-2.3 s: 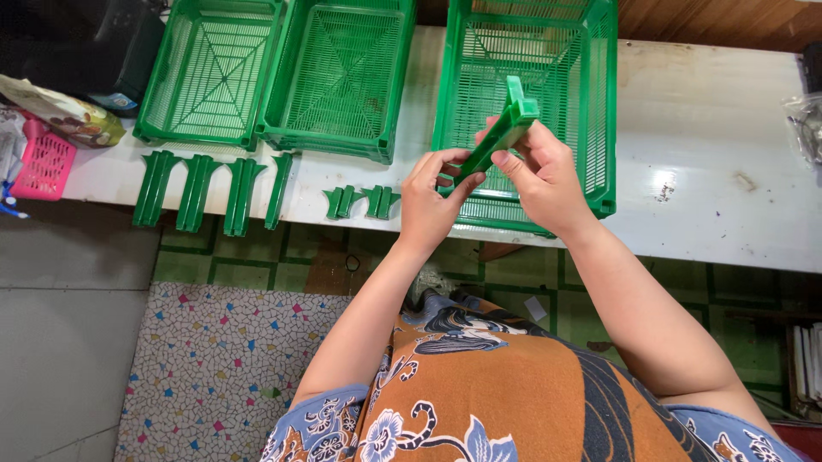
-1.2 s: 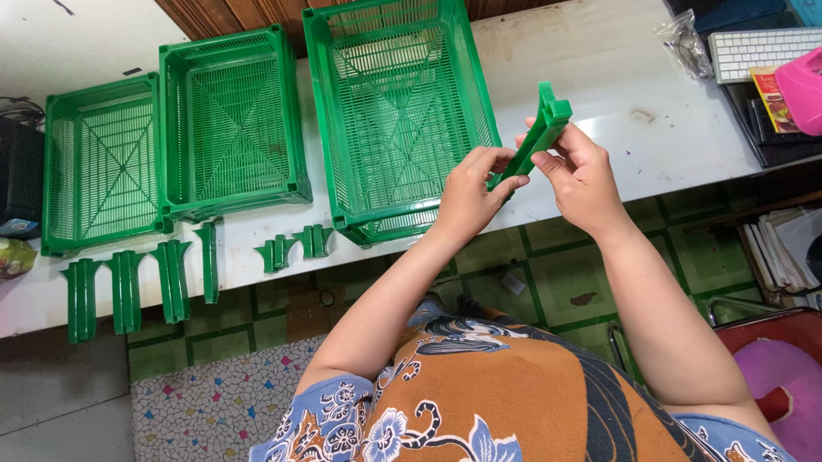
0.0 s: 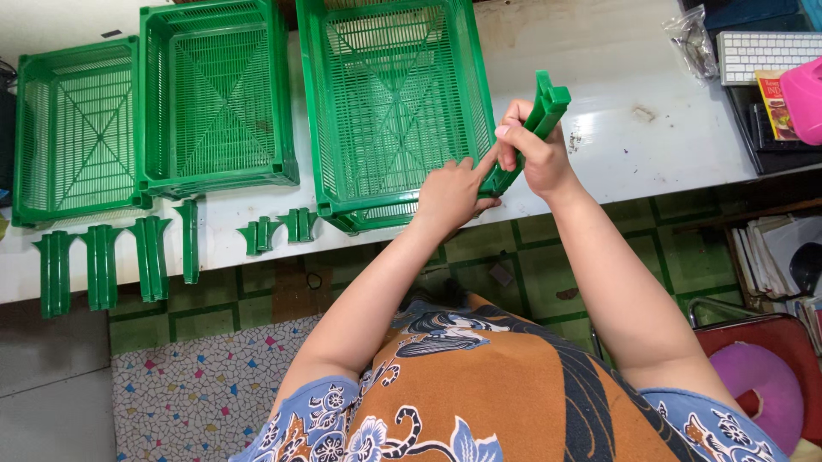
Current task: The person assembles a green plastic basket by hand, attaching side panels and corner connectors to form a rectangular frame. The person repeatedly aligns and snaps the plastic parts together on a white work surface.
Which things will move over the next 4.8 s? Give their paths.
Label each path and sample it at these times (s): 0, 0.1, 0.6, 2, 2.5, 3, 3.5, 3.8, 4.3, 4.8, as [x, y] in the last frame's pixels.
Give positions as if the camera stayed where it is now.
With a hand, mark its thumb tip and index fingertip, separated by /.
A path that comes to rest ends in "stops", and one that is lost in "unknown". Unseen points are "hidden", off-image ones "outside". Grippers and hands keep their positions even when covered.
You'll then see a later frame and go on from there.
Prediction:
green two-tier basket rack: [396, 105] [398, 107] [405, 115] [406, 121] [394, 128] [408, 105] stops
long green plastic corner post: [529, 135] [529, 135] [539, 167] [549, 167] stops
long green plastic corner post: [190, 240] [190, 240] [190, 240] [190, 240] [190, 240] [190, 240] [190, 240] [190, 240] [208, 223] [160, 224]
left hand: [498, 208]/[498, 142] [500, 209]/[499, 142] [504, 216]/[509, 149] [505, 218]/[507, 150] [471, 216]/[454, 158] [314, 212]/[283, 184] [254, 237]/[232, 221] [261, 245]/[247, 228] [266, 244]/[249, 226] [252, 238]/[228, 224]
right hand: [504, 128]/[517, 139] [506, 127]/[515, 142] [515, 166]/[526, 172] [529, 169]/[534, 165] [504, 197]/[624, 151] [351, 235]/[363, 165] [296, 244]/[278, 189] [308, 250]/[286, 207] [321, 245]/[302, 209] [317, 235]/[303, 202]

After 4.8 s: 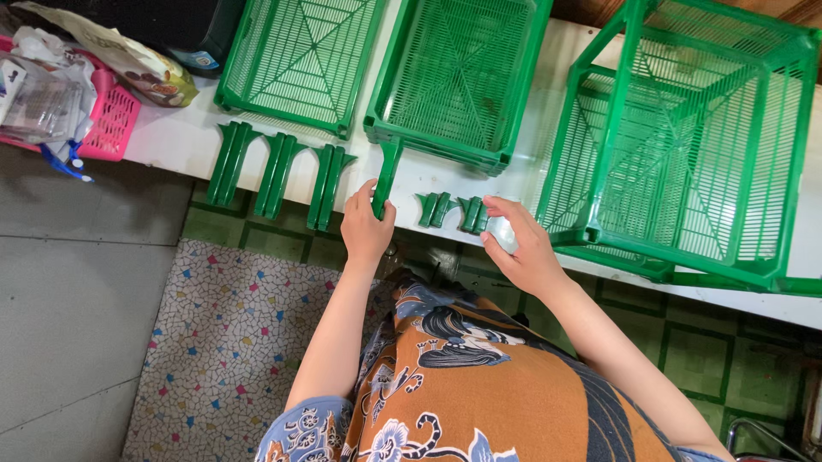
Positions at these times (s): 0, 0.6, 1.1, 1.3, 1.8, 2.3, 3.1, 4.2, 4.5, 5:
green two-tier basket rack: [681, 148] [681, 148] [681, 148] [681, 148] [643, 146] [657, 144] [631, 142] [677, 147] [666, 147] [679, 143]
long green plastic corner post: [803, 286] [803, 286] [803, 286] [803, 286] [786, 276] [817, 283] [697, 311] [676, 304] [672, 304] [679, 305]
long green plastic corner post: [385, 177] [640, 185] outside [801, 241] [701, 247] [746, 248] [765, 276] outside outside outside
left hand: [387, 201]/[374, 179] [546, 217]/[537, 174] [568, 246]/[582, 172] [521, 227]/[531, 171] [493, 245]/[491, 218] [499, 233]/[502, 212] [544, 217]/[569, 201] [717, 298]/[747, 240] [714, 276]/[734, 250] [686, 296]/[733, 263]
right hand: [484, 236]/[488, 199] [556, 214]/[568, 173] [669, 208]/[661, 194] [664, 210]/[650, 203] [601, 228]/[612, 233] [632, 224]/[631, 222] [682, 251]/[675, 242] [817, 284]/[821, 254] [763, 281]/[737, 261] [689, 293]/[704, 265]

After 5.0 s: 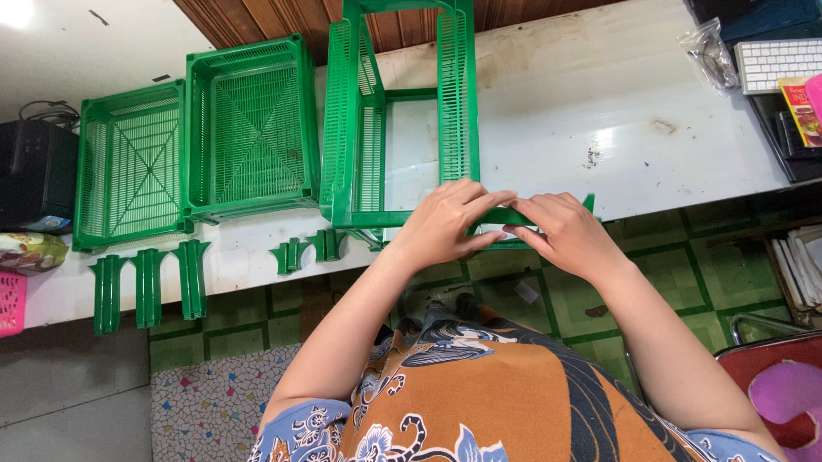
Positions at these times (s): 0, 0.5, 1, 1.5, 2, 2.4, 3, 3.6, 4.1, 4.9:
long green plastic corner post: [501, 245] [502, 243] [500, 241] hidden hidden hidden hidden hidden [485, 238] hidden
long green plastic corner post: [539, 216] [547, 226] [548, 229] [546, 231] [554, 232] [545, 234] [545, 232] [545, 229] [543, 220] [544, 208]
left hand: [501, 235]/[513, 192] [479, 248]/[465, 156] [463, 248]/[481, 164] [438, 215]/[480, 168] [435, 215]/[480, 168] [437, 214]/[479, 170] [438, 217]/[477, 169] [439, 215]/[473, 167] [445, 204]/[472, 159] [440, 225]/[437, 166]
right hand: [512, 230]/[511, 201] [519, 237]/[517, 213] [518, 241]/[511, 215] [515, 244]/[504, 219] [515, 245]/[507, 215] [507, 248]/[503, 219] [504, 247]/[499, 217] [499, 244]/[498, 215] [495, 234]/[494, 206] [442, 233]/[441, 174]

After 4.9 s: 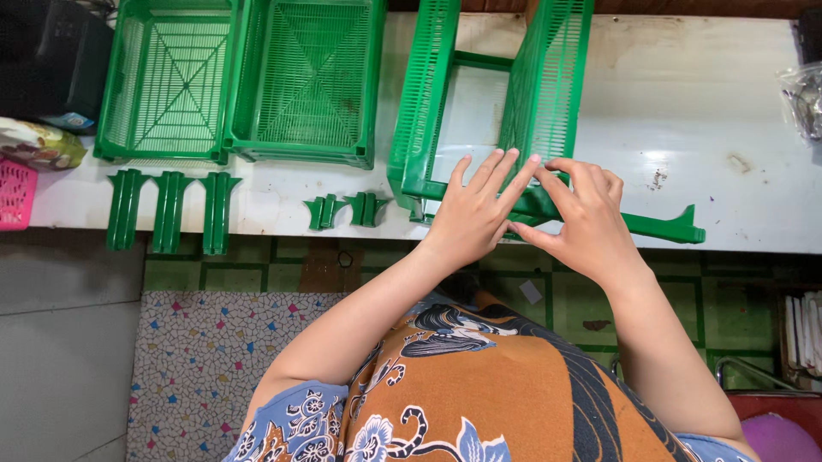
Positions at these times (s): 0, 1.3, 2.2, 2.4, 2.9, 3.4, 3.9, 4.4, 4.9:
green two-tier basket rack: [491, 109] [481, 124] [481, 124] [481, 124] [481, 124] [481, 124] [488, 117] [508, 122] [525, 124]
long green plastic corner post: hidden [538, 256] [538, 256] [538, 256] [538, 256] [538, 256] [551, 255] [584, 248] hidden
long green plastic corner post: [636, 225] [639, 235] [639, 235] [639, 235] [639, 235] [639, 235] [637, 236] [682, 221] [726, 166]
long green plastic corner post: [222, 213] [222, 213] [249, 216] [249, 214] [230, 182] [293, 154] [369, 144] [432, 121] [494, 149]
left hand: [509, 219]/[533, 158] [296, 224]/[270, 206] [276, 231]/[260, 206] [271, 227]/[257, 206] [270, 200]/[245, 179] [329, 184]/[319, 147] [380, 163]/[384, 145] [440, 153]/[444, 111] [485, 182]/[493, 140]
right hand: [516, 229]/[533, 167] [368, 257]/[348, 228] [376, 258]/[361, 232] [374, 259]/[361, 234] [376, 249]/[363, 225] [422, 210]/[418, 185] [449, 216]/[439, 193] [467, 239]/[480, 217] [513, 245]/[546, 226]

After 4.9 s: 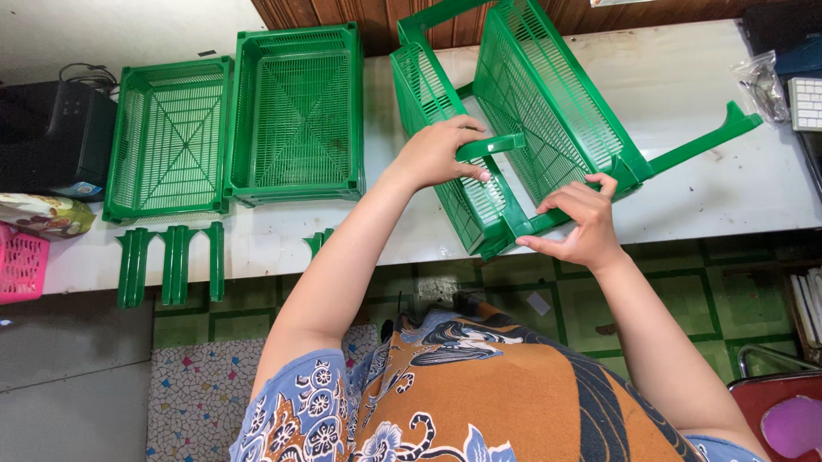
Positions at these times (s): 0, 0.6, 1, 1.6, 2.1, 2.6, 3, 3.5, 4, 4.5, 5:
green two-tier basket rack: [514, 126] [517, 130] [508, 139] [527, 143] [527, 141] [534, 147] [549, 148] [565, 153] [552, 148] [555, 142] [561, 130]
long green plastic corner post: hidden hidden hidden hidden hidden hidden hidden [517, 71] [468, 82] [444, 94] [426, 105]
long green plastic corner post: [704, 142] [708, 102] [670, 49] [642, 25] [645, 24] [640, 24] [626, 17] [596, 9] [524, 9] [463, 10] [419, 17]
long green plastic corner post: [488, 148] [513, 154] [529, 169] [406, 103] [419, 65] [418, 80] [426, 110] [441, 151] [445, 188] [490, 220] [530, 245]
left hand: [484, 185]/[486, 146] [520, 195]/[499, 160] [535, 202]/[510, 170] [414, 126]/[389, 97] [421, 82]/[409, 50] [424, 101]/[407, 85] [432, 132]/[409, 116] [446, 170]/[416, 162] [446, 206]/[415, 205] [485, 239]/[459, 229] [524, 264]/[504, 219]
right hand: [518, 239]/[546, 218] [516, 245]/[537, 192] [563, 245]/[565, 193] [634, 217]/[618, 169] [463, 242]/[449, 195] [504, 235]/[465, 201] [539, 252]/[496, 216] [592, 258]/[547, 228] [595, 237]/[575, 209] [596, 213]/[618, 151] [624, 181]/[643, 114]

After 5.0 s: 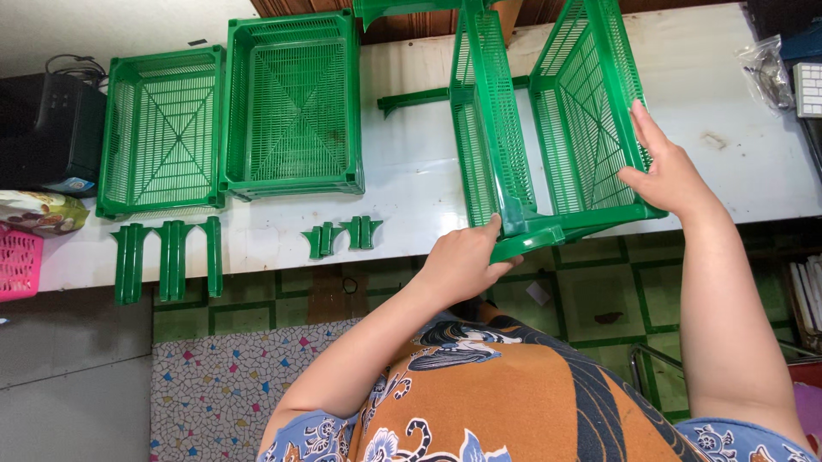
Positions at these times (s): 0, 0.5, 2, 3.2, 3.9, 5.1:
green two-tier basket rack: [555, 122] [553, 127] [548, 129] [555, 139] stops
long green plastic corner post: [523, 244] [481, 199] [438, 218] [431, 244] stops
left hand: [518, 262]/[497, 216] [470, 213]/[466, 200] [483, 228]/[460, 205] [478, 255]/[451, 241] [479, 256]/[453, 243] [489, 254]/[461, 241]
right hand: [622, 172]/[641, 102] [612, 153]/[650, 96] [493, 227]/[494, 190] [504, 261]/[512, 181] stops

